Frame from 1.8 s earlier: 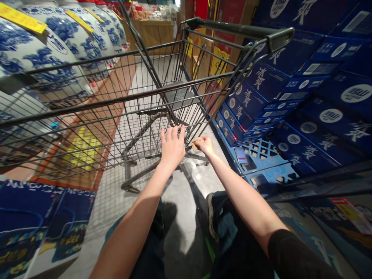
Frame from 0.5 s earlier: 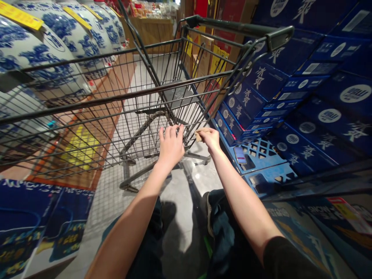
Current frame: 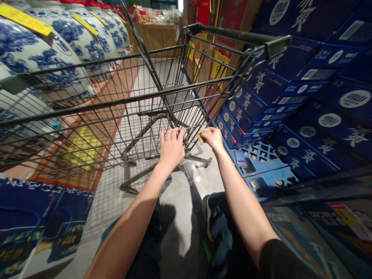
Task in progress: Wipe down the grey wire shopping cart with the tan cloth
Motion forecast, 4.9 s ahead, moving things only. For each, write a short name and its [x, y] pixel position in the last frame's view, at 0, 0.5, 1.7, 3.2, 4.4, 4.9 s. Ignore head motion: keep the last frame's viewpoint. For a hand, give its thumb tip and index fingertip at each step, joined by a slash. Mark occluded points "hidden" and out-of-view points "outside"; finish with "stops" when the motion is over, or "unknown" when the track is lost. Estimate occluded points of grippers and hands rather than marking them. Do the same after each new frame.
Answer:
tan cloth: [201, 138] [206, 128] [232, 103] [199, 129] [188, 146] [178, 157]
left hand: [181, 144]/[183, 128] [181, 143]/[183, 128] [181, 145]/[184, 130] [177, 144]/[184, 130] [171, 145]/[184, 131] [170, 146]/[184, 132]
right hand: [201, 134]/[202, 132] [206, 126]/[207, 123] [232, 101]/[237, 102] [198, 131]/[202, 132] [191, 144]/[193, 143] [178, 157]/[180, 158]

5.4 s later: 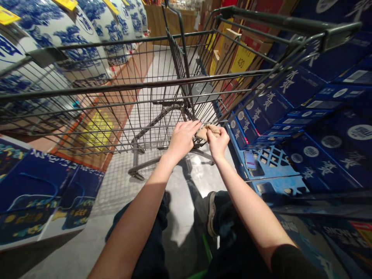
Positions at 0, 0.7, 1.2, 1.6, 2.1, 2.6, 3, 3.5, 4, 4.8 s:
tan cloth: [206, 132] [228, 112] [242, 100] [231, 107] [237, 98] [226, 104] [206, 110] [208, 118] [210, 120] [219, 116]
grey wire shopping cart: [164, 91] [168, 95] [166, 97] [166, 101] stops
left hand: [188, 137]/[202, 124] [194, 137]/[200, 122] [195, 137]/[199, 123] [193, 137]/[197, 124] [195, 138]/[198, 125] [194, 139]/[200, 125] [197, 139]/[199, 126] [196, 140]/[200, 128] [195, 140]/[201, 125] [191, 140]/[200, 133]
right hand: [209, 129]/[211, 133] [232, 109]/[235, 112] [249, 98]/[252, 99] [243, 100]/[246, 101] [243, 102]/[245, 81] [223, 110]/[222, 92] [202, 116]/[195, 101] [213, 121]/[207, 110] [210, 126]/[204, 124] [221, 122]/[216, 114]

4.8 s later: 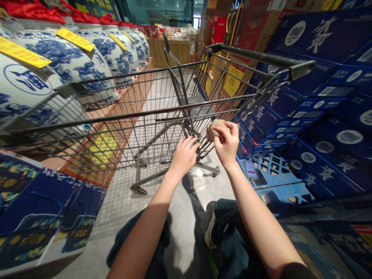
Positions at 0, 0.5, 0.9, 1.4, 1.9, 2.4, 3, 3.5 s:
tan cloth: [215, 129] [194, 136] [181, 141] [194, 140] [179, 140] [174, 141] [170, 136] [189, 126]
left hand: [192, 152]/[200, 145] [149, 155]/[154, 144] [153, 157]/[157, 143] [165, 158]/[167, 142] [166, 157]/[169, 141] [165, 157]/[170, 145] [165, 157]/[170, 155] [165, 156]/[170, 152]
right hand: [217, 135]/[213, 128] [195, 139]/[191, 132] [181, 146]/[175, 142] [182, 146]/[179, 141] [178, 143]/[174, 142] [172, 145]/[167, 141] [167, 143]/[160, 140] [181, 138]/[178, 136]

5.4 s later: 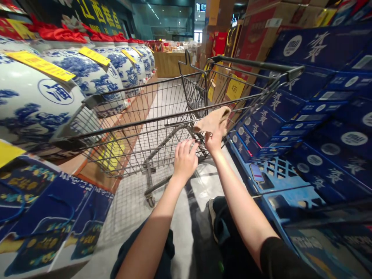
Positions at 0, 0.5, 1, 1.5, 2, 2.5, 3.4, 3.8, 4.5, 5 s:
tan cloth: [213, 121] [255, 115] [235, 116] [242, 114] [236, 116] [224, 126] [212, 128] [227, 118] [218, 121] [188, 125]
left hand: [192, 153]/[197, 143] [200, 150]/[201, 139] [200, 153]/[203, 145] [200, 155]/[204, 149] [195, 158]/[201, 152] [189, 158]/[195, 156] [179, 154]/[183, 148] [167, 153]/[173, 147] [148, 157]/[151, 147] [138, 162]/[145, 150]
right hand: [205, 129]/[212, 116] [253, 118]/[261, 112] [217, 128]/[231, 108] [228, 126]/[242, 106] [223, 133]/[234, 113] [218, 143]/[220, 123] [203, 147]/[203, 126] [216, 137]/[225, 116] [207, 136]/[216, 115] [183, 148]/[182, 126]

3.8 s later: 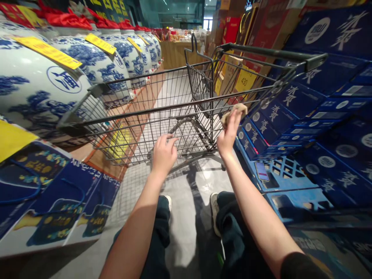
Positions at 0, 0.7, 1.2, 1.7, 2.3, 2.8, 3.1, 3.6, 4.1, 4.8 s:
tan cloth: [235, 112] [225, 115] [194, 118] [185, 127] [159, 134] [170, 133] [172, 116] [166, 136] [160, 132] [136, 124]
grey wire shopping cart: [187, 113] [183, 115] [180, 117] [179, 120] [180, 120] [179, 121] [178, 122] [175, 123] stops
left hand: [171, 146]/[177, 140] [152, 148]/[155, 139] [142, 153]/[149, 142] [137, 155]/[137, 141] [143, 157]/[145, 143] [141, 157]/[148, 147] [137, 157]/[148, 150] [137, 158]/[149, 153] [135, 158]/[149, 153] [120, 160]/[115, 143]
right hand: [222, 132]/[233, 109] [212, 130]/[223, 108] [187, 141]/[187, 118] [178, 144]/[174, 120] [164, 147]/[145, 131] [165, 145]/[152, 130] [173, 137]/[163, 119] [172, 143]/[154, 136] [158, 144]/[137, 142] [136, 141]/[118, 140]

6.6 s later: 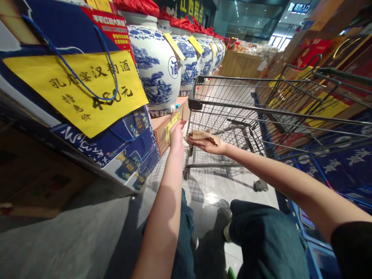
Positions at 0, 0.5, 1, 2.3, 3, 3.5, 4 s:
tan cloth: hidden [225, 140] [234, 149] [293, 155] [320, 148] [343, 142] [319, 141]
grey wire shopping cart: [251, 122] [253, 120] [254, 120] [256, 119] [260, 119] [260, 119] [267, 116]
left hand: [185, 126]/[185, 119] [194, 125]/[196, 120] [210, 133]/[214, 130] [215, 137]/[215, 132] [215, 137]/[213, 132] [215, 137]/[214, 133] [232, 144]/[233, 142]

